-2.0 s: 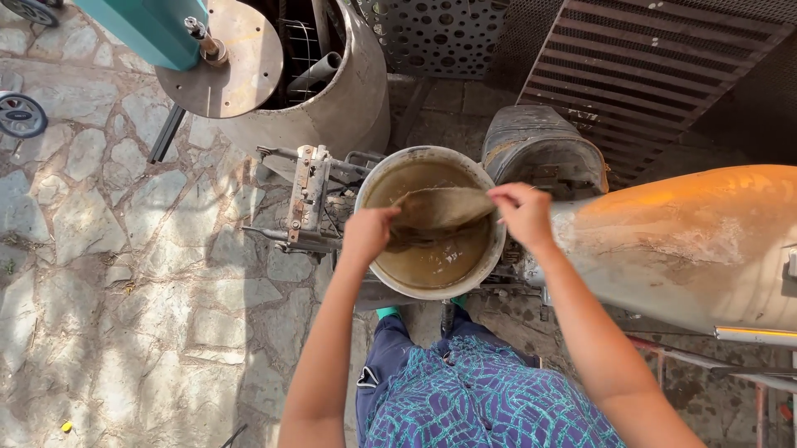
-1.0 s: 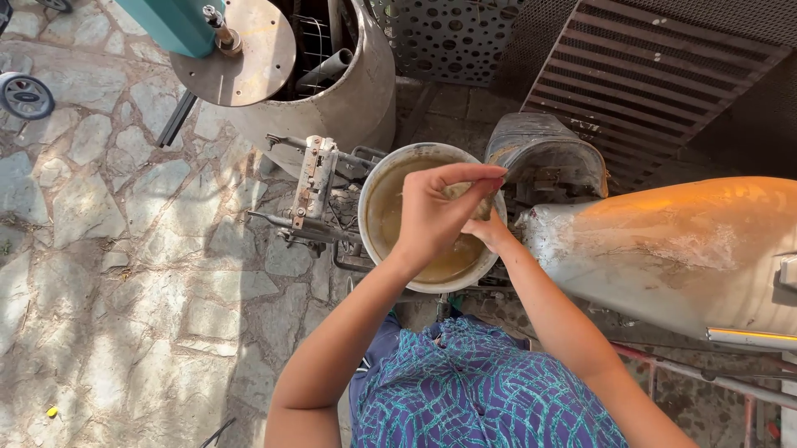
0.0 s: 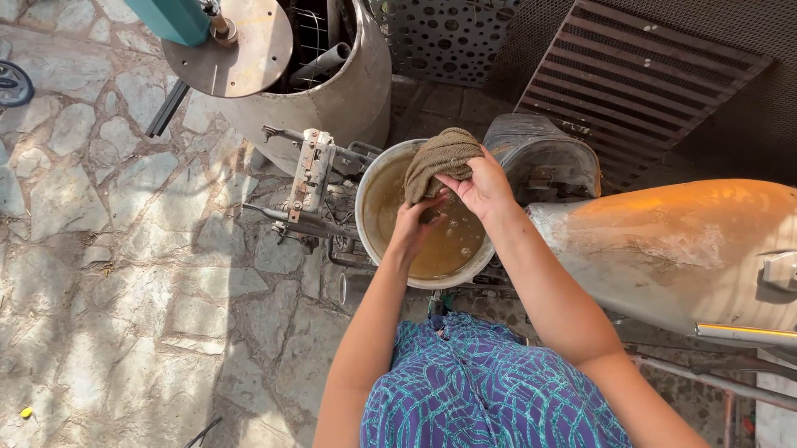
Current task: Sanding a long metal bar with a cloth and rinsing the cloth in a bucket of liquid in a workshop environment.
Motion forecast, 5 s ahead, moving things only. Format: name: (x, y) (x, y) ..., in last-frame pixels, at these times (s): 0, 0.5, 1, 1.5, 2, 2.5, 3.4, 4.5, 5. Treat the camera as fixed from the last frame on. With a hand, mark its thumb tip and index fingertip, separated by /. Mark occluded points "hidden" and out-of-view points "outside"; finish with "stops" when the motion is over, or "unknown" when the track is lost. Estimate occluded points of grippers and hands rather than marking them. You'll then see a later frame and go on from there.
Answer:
olive-brown cloth: (441, 158) (413, 207) (445, 209) (440, 200) (429, 203) (418, 204) (450, 225) (412, 230) (417, 209)
left hand: (438, 197)/(436, 187) (403, 192)/(423, 198) (445, 201)/(458, 210) (458, 222)/(448, 204) (435, 229)/(424, 225) (440, 228)/(402, 202) (477, 239)/(464, 243) (427, 239)/(410, 235) (431, 223)/(398, 191)
right hand: (460, 156)/(460, 137) (438, 242)/(416, 211) (441, 162)/(413, 172) (431, 148)/(429, 174) (428, 162)/(424, 185) (401, 170)/(411, 178) (417, 192)/(426, 218) (404, 199)/(403, 205) (410, 163)/(414, 166)

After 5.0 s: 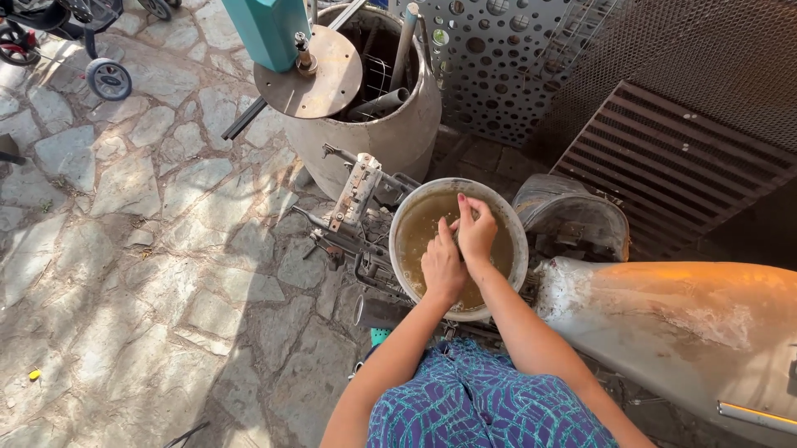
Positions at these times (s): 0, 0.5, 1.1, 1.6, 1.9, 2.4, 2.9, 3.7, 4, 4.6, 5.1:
olive-brown cloth: (456, 239) (430, 209) (517, 256) (473, 255) (450, 259) (440, 264) (441, 265) (441, 262) (431, 233) (448, 225) (449, 213)
left hand: (466, 255)/(441, 220) (458, 222)/(442, 230) (522, 273)/(521, 278) (485, 271)/(474, 269) (471, 274)/(454, 264) (455, 272)/(435, 272) (451, 270)/(433, 273) (453, 273)/(433, 268) (441, 251)/(419, 235) (452, 242)/(433, 209) (445, 230)/(425, 208)
right hand: (458, 195)/(460, 200) (481, 216)/(497, 215) (563, 198)/(483, 221) (457, 209)/(445, 222) (438, 223)/(432, 225) (435, 233)/(431, 240) (439, 234)/(439, 242) (436, 230)/(437, 236) (461, 197)/(486, 192) (453, 208)/(449, 206) (478, 197)/(493, 177)

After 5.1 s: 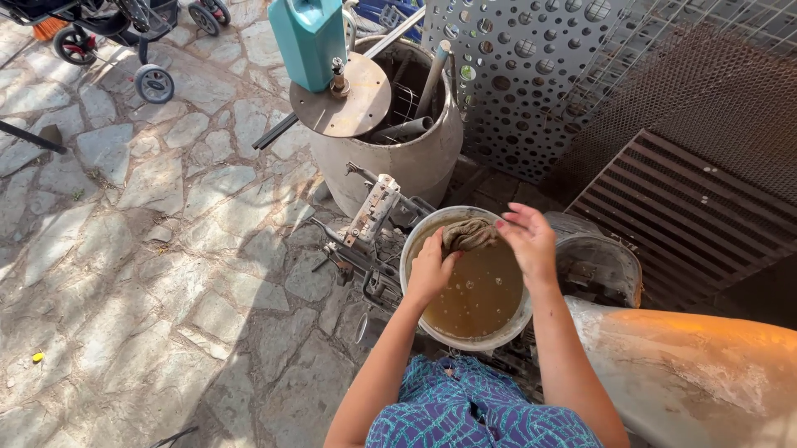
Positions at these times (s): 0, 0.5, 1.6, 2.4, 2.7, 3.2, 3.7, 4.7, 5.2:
olive-brown cloth: (466, 235) (461, 234) (515, 248) (444, 246) (453, 243) (502, 242) (535, 238) (459, 269) (593, 422)
left hand: (461, 251)/(443, 228) (457, 235)/(458, 218) (479, 244)/(492, 252) (452, 234)/(454, 225) (432, 222)/(432, 207) (502, 235)/(500, 210) (462, 228)/(488, 201) (472, 246)/(479, 243) (615, 401)/(622, 416)
right hand: (497, 222)/(513, 204) (519, 213)/(495, 215) (552, 210)/(526, 230) (508, 214)/(474, 207) (504, 238)/(484, 242) (526, 215)/(506, 222) (564, 195)/(558, 210) (520, 316)/(531, 295) outside

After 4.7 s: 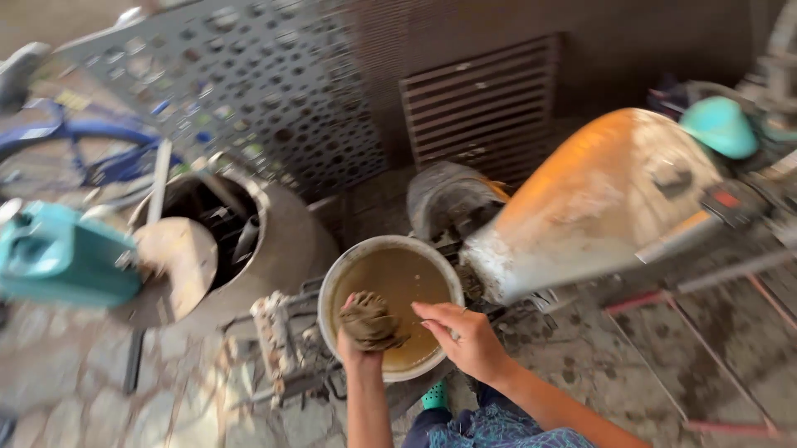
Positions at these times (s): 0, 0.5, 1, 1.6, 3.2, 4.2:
olive-brown cloth: (370, 322) (550, 326) outside outside hidden outside
left hand: (360, 298)/(364, 288) (545, 297)/(560, 301) outside outside unknown
right hand: (426, 328)/(415, 309) (633, 363)/(639, 337) outside outside outside outside

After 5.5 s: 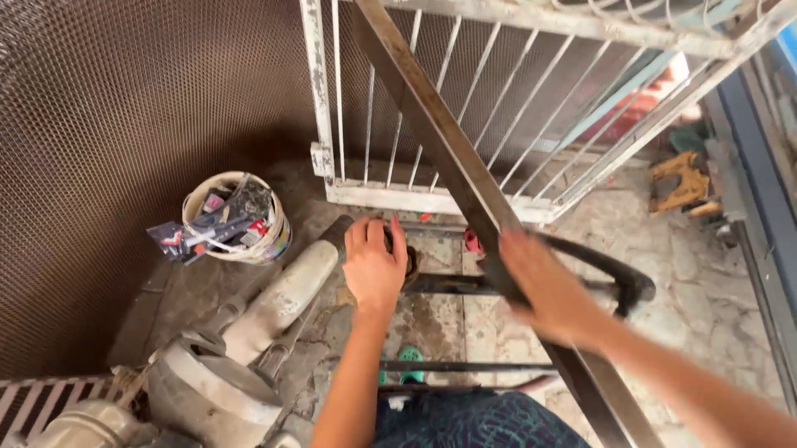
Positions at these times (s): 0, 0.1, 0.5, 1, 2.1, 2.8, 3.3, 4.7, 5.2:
olive-brown cloth: (398, 258) (399, 256) (398, 262) (399, 266) (391, 272) (359, 285) (358, 284) (380, 276) (378, 281)
dark piece of sandpaper: (502, 275) (501, 273) (511, 281) (513, 286) (470, 193) (530, 307) (552, 333) (553, 330) (426, 128)
left hand: (394, 222)/(383, 230) (395, 222)/(383, 228) (398, 221)/(385, 228) (404, 225)/(390, 232) (412, 225)/(396, 229) (417, 233)/(401, 233) (418, 234)/(402, 233) (445, 235)/(421, 236) (442, 240)/(419, 235)
right hand: (492, 303)/(495, 237) (491, 318)/(491, 248) (499, 309)/(504, 240) (501, 317)/(511, 247) (462, 230)/(476, 170) (518, 332)/(531, 265) (541, 361)/(551, 295) (541, 356)/(557, 289) (421, 156)/(432, 104)

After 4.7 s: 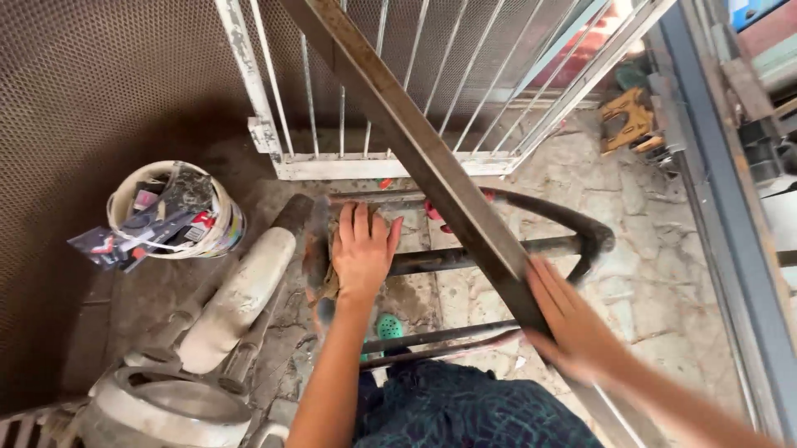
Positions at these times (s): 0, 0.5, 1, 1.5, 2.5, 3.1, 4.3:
dark piece of sandpaper: (524, 302) (365, 97) (489, 275) (407, 165) (478, 257) (467, 244) (359, 99)
right hand: (514, 330)/(525, 260) (364, 131)/(368, 67) (484, 300)/(483, 236) (398, 189)/(399, 122) (484, 291)/(474, 227) (457, 281)/(458, 205) (360, 146)/(360, 77)

